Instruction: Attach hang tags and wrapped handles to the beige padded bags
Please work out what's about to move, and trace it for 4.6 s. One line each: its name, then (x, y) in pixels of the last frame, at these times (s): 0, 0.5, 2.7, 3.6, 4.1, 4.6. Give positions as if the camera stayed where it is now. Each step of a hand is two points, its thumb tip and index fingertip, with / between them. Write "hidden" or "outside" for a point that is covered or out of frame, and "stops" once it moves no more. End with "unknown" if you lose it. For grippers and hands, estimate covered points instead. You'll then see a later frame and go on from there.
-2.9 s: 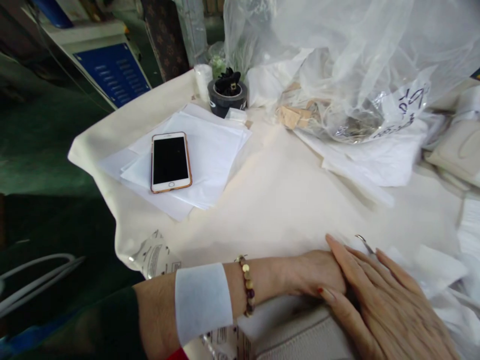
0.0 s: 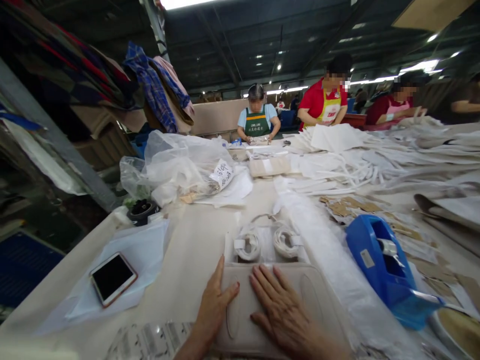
beige padded bag with wrapped handles: (266, 300) (271, 295) (281, 254) stops
left hand: (234, 283)/(221, 258) (241, 269)/(234, 247) (263, 215)/(266, 218) (257, 216)/(260, 218) (267, 205)/(268, 196) (272, 211)/(270, 213)

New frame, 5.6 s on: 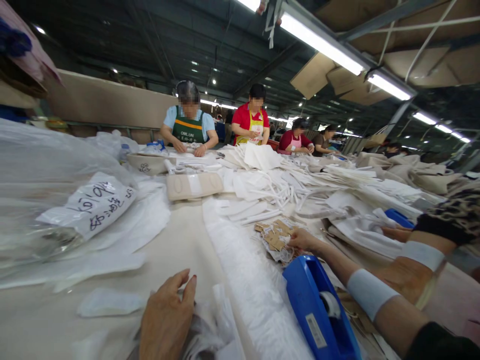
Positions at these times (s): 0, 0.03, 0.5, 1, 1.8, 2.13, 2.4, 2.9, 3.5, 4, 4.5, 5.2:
brown and white hang tag with string: (285, 240) (286, 240) (302, 228) (225, 255) (187, 287) (186, 284) (175, 294) (170, 303) (176, 310) (167, 315) (169, 302) (167, 291)
left hand: (191, 279)/(190, 274) (191, 278)/(190, 274) (185, 274)/(187, 266) (202, 279)/(207, 265) (210, 288)/(207, 267) (202, 286)/(200, 265) (194, 279)/(191, 266) (178, 274)/(181, 275) (179, 273)/(180, 277) (163, 273)/(171, 277) (162, 268)/(169, 275) (159, 268)/(171, 270)
right hand: (283, 239)/(287, 242) (285, 237)/(288, 240) (304, 206)/(310, 210) (247, 225)/(256, 229) (172, 250)/(184, 254) (153, 253)/(169, 256) (155, 241)/(168, 247) (175, 218)/(182, 223) (196, 232)/(201, 235) (194, 235)/(199, 238) (187, 241)/(194, 245) (177, 239)/(183, 242)

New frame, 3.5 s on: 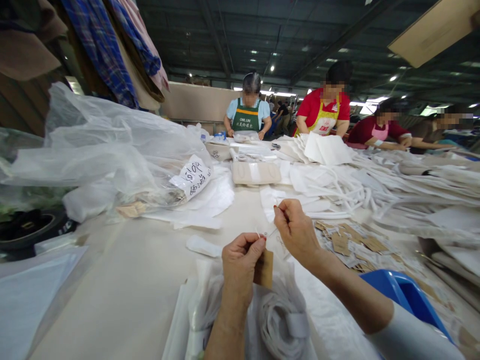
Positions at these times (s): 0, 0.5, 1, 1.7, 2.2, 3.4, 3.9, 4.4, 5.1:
brown and white hang tag with string: (263, 266) (259, 267) (257, 258) (258, 249) (256, 248) (270, 243) (263, 235) (262, 238) (266, 239)
left hand: (266, 239)/(263, 243) (259, 234)/(259, 240) (250, 231)/(252, 239) (250, 231)/(255, 236) (266, 239)/(267, 237) (269, 242)/(263, 242) (273, 241)/(264, 242) (274, 243)/(265, 245) (268, 239)/(262, 241)
right hand: (277, 210)/(281, 213) (276, 212)/(279, 216) (273, 215)/(278, 220) (270, 210)/(274, 214) (266, 208)/(270, 212) (277, 192)/(283, 198) (274, 188)/(280, 198) (271, 190)/(278, 197) (263, 204)/(273, 213)

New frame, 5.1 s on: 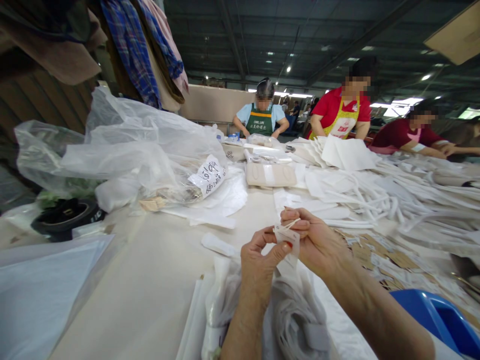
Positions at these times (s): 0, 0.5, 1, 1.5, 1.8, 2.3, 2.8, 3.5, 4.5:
brown and white hang tag with string: (287, 243) (292, 244) (279, 250) (278, 256) (280, 257) (279, 258) (256, 255) (271, 252) (273, 267)
left hand: (289, 243)/(281, 245) (285, 247)/(279, 259) (278, 244)/(274, 230) (273, 248)/(281, 245) (278, 250)/(281, 246) (283, 244)/(281, 246) (261, 231)/(252, 228) (271, 249)/(273, 252) (265, 271)/(272, 277)
right hand: (285, 207)/(295, 217) (322, 181)/(332, 188) (297, 199)/(302, 206) (293, 200)/(299, 205) (293, 199)/(299, 204) (287, 206)/(293, 214) (277, 252)/(261, 239) (283, 227)/(287, 239) (284, 273)/(283, 278)

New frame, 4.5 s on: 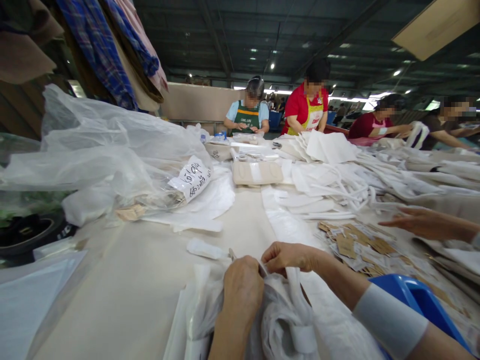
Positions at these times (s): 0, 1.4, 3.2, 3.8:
brown and white hang tag with string: (259, 268) (269, 260) (251, 257) (256, 241)
left hand: (252, 273)/(259, 278) (258, 246)/(259, 246) (255, 249)/(251, 240) (244, 236)/(239, 236)
right hand: (269, 273)/(269, 278) (281, 254)/(269, 256) (259, 253)/(250, 254) (276, 259)/(266, 254)

